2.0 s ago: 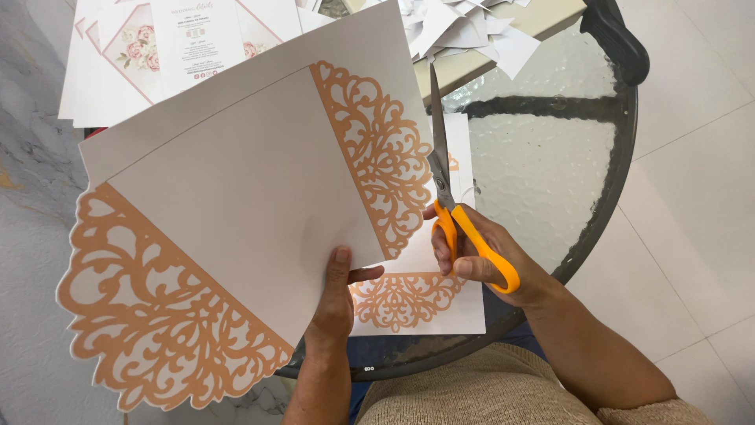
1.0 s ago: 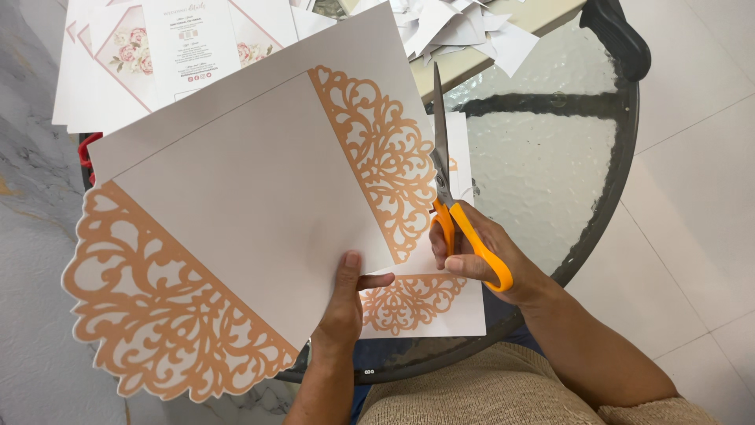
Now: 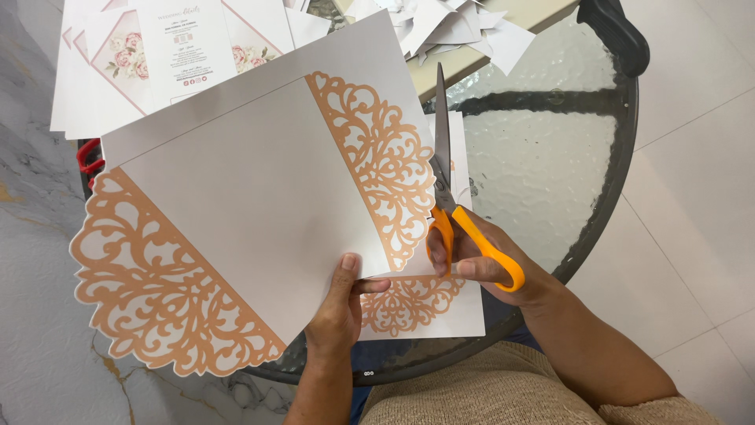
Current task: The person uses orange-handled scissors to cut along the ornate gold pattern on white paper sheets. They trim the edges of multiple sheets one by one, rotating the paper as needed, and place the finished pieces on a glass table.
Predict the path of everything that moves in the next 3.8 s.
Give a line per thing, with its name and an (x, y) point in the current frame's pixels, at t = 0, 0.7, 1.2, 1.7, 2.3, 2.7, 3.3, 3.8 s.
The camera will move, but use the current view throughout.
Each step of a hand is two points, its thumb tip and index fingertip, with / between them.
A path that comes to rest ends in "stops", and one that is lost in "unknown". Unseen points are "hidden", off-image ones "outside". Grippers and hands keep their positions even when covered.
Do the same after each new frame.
orange-handled scissors: (445, 198) (446, 198) (426, 194) (443, 214) (441, 216) (467, 220) (477, 219) (496, 217)
white sheet with ornate gold pattern: (262, 207) (263, 211) (225, 145) (246, 161) (249, 170) (268, 180) (269, 194) (283, 197)
left hand: (350, 264)/(362, 269) (352, 265)/(368, 269) (307, 232)/(321, 238) (318, 253)/(332, 250) (323, 258)/(335, 255) (329, 258)/(343, 254) (315, 263)/(323, 253) (317, 263)/(319, 249)
right hand: (458, 271)/(444, 248) (443, 267)/(436, 234) (406, 258)/(407, 222) (437, 288)/(427, 228) (439, 289)/(422, 234) (477, 303)/(451, 237) (509, 304)/(466, 236) (543, 293)/(488, 232)

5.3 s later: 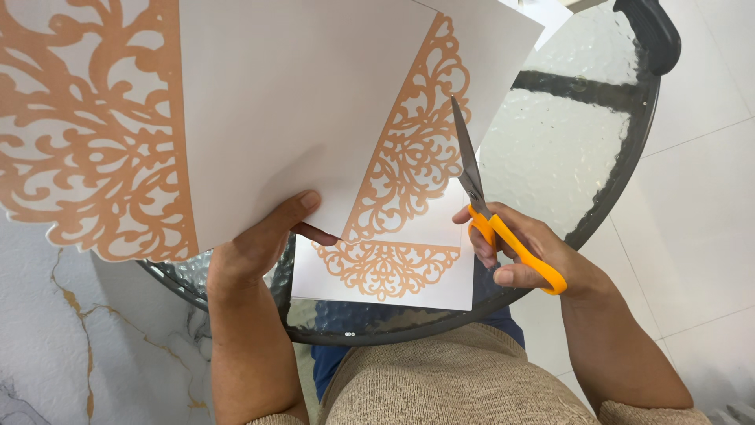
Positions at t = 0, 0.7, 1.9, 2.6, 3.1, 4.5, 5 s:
orange-handled scissors: (479, 207) (472, 198) (467, 187) (463, 187) (434, 196) (419, 184) (404, 179)
white sheet with ornate gold pattern: (287, 112) (268, 113) (266, 108) (260, 99) (257, 99) (260, 112) (242, 78)
left hand: (310, 200)/(303, 169) (298, 201)/(282, 166) (298, 203)/(291, 193) (299, 192)/(286, 158) (292, 194)/(309, 188) (308, 198)/(309, 219) (281, 180)/(269, 203)
right hand: (498, 287)/(461, 219) (496, 272)/(458, 208) (506, 251)/(447, 207) (495, 251)/(440, 208) (449, 268)/(407, 213) (386, 234)/(395, 219) (372, 231)/(381, 204)

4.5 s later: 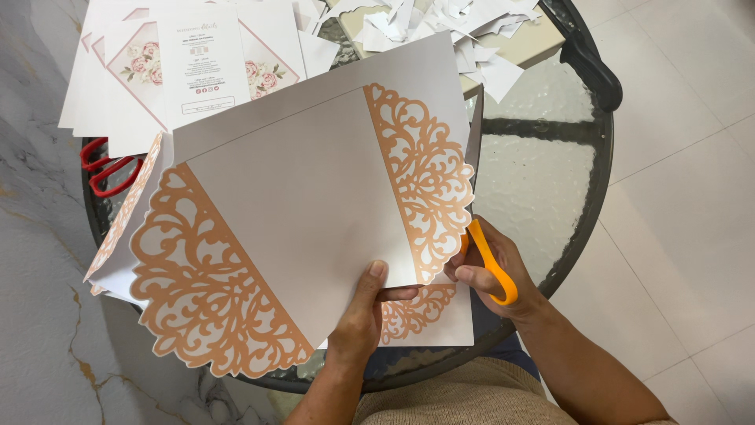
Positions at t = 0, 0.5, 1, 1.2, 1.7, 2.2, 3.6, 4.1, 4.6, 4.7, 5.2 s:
orange-handled scissors: (470, 213) (454, 214) (499, 204) (500, 202) (502, 202) (508, 200) (510, 197) (496, 201) (494, 214) (498, 212) (499, 203)
white sheet with ornate gold pattern: (313, 213) (290, 192) (330, 214) (328, 212) (329, 211) (336, 216) (333, 213) (320, 209) (305, 222) (306, 222) (302, 214)
left hand: (377, 268)/(385, 287) (348, 261)/(345, 285) (394, 272)/(390, 299) (394, 273)/(391, 298) (391, 275)/(389, 298) (402, 276)/(401, 300) (401, 274)/(411, 289) (380, 259)/(377, 278) (359, 276)/(354, 255) (361, 276)/(356, 254) (355, 274)/(354, 253)
right hand: (459, 271)/(462, 254) (444, 274)/(443, 245) (507, 271)/(496, 236) (510, 270)/(497, 235) (514, 268)/(496, 233) (519, 268)/(501, 238) (508, 263)/(501, 234) (513, 268)/(489, 231) (524, 289)/(483, 237) (530, 289)/(487, 234) (540, 276)/(485, 222)

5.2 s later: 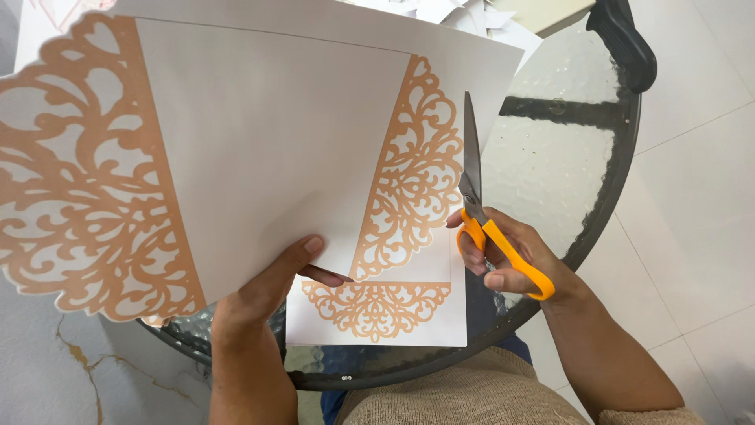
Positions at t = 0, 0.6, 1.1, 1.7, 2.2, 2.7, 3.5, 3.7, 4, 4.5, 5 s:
orange-handled scissors: (474, 209) (467, 206) (472, 208) (477, 198) (476, 192) (496, 223) (504, 220) (510, 221) (522, 204) (515, 196) (537, 188)
white sheet with ornate gold pattern: (274, 159) (264, 162) (263, 171) (260, 170) (263, 169) (316, 146) (320, 144) (325, 157) (344, 183) (343, 187) (374, 186)
left hand: (313, 237)/(318, 215) (303, 239)/(312, 220) (298, 247)/(310, 230) (296, 254)/(311, 242) (300, 251)/(317, 243) (320, 232)/(338, 230) (349, 236)/(320, 259) (358, 241)/(355, 237) (394, 259)/(421, 277) (402, 257)/(428, 269) (355, 301)/(396, 313)
right hand: (487, 289)/(455, 222) (487, 287)/(452, 220) (500, 286)/(456, 219) (514, 270)/(467, 210) (508, 262)/(467, 206) (514, 306)/(479, 234) (520, 294)/(490, 257) (516, 292)/(495, 262) (503, 278)/(474, 213) (481, 265)/(461, 217) (485, 251)/(471, 202)

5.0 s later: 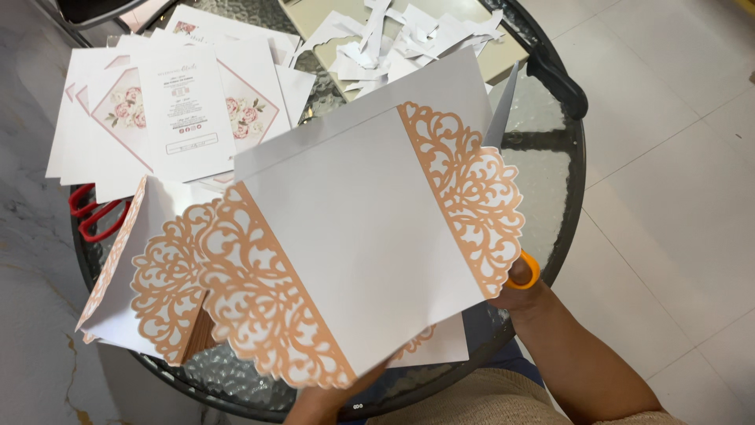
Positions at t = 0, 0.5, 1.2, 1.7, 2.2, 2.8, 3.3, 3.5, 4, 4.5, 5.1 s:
orange-handled scissors: (495, 201) (496, 199) (477, 211) (461, 211) (460, 207) (458, 206) (458, 152) (460, 151) (461, 151) (458, 152) (452, 216)
white sheet with ornate gold pattern: (366, 236) (392, 232) (378, 245) (361, 255) (361, 251) (361, 251) (373, 253) (377, 254) (376, 254) (373, 253) (358, 258)
left hand: (379, 349)/(418, 351) (238, 344)/(265, 257) (306, 318)/(303, 311) (295, 333)/(296, 345) (297, 330)/(299, 337) (298, 327)/(306, 338) (310, 327)/(322, 344) (314, 329)/(324, 345) (314, 329)/(325, 342) (309, 328)/(319, 346) (294, 328)/(294, 353)
right hand: (468, 269)/(445, 228) (479, 239)/(466, 214) (487, 252)/(476, 227) (475, 256)/(465, 234) (478, 265)/(468, 243) (476, 277)/(467, 256) (474, 287)/(466, 265) (479, 290)/(471, 268) (486, 293)/(478, 272) (475, 296)/(469, 276) (456, 269)/(449, 247)

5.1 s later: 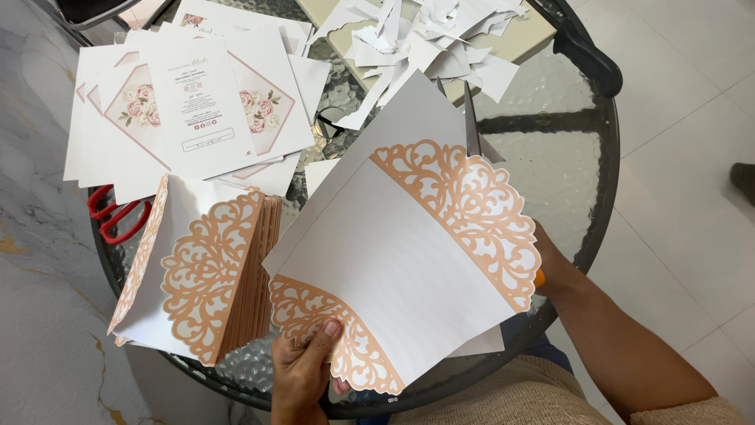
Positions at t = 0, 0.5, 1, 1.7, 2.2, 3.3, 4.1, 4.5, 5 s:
orange-handled scissors: (491, 203) (495, 205) (500, 206) (511, 204) (514, 201) (494, 198) (453, 220) (451, 225) (428, 251)
white sheet with ornate gold pattern: (396, 250) (396, 254) (394, 258) (392, 262) (392, 263) (359, 221) (320, 244) (310, 244) (274, 269)
left hand: (335, 325)/(337, 351) (334, 327)/(341, 342) (331, 330)/(340, 342) (328, 333)/(335, 342) (329, 333)/(333, 343) (338, 397)/(293, 298) (352, 306)/(356, 293) (338, 298)/(330, 284) (302, 326)/(268, 305)

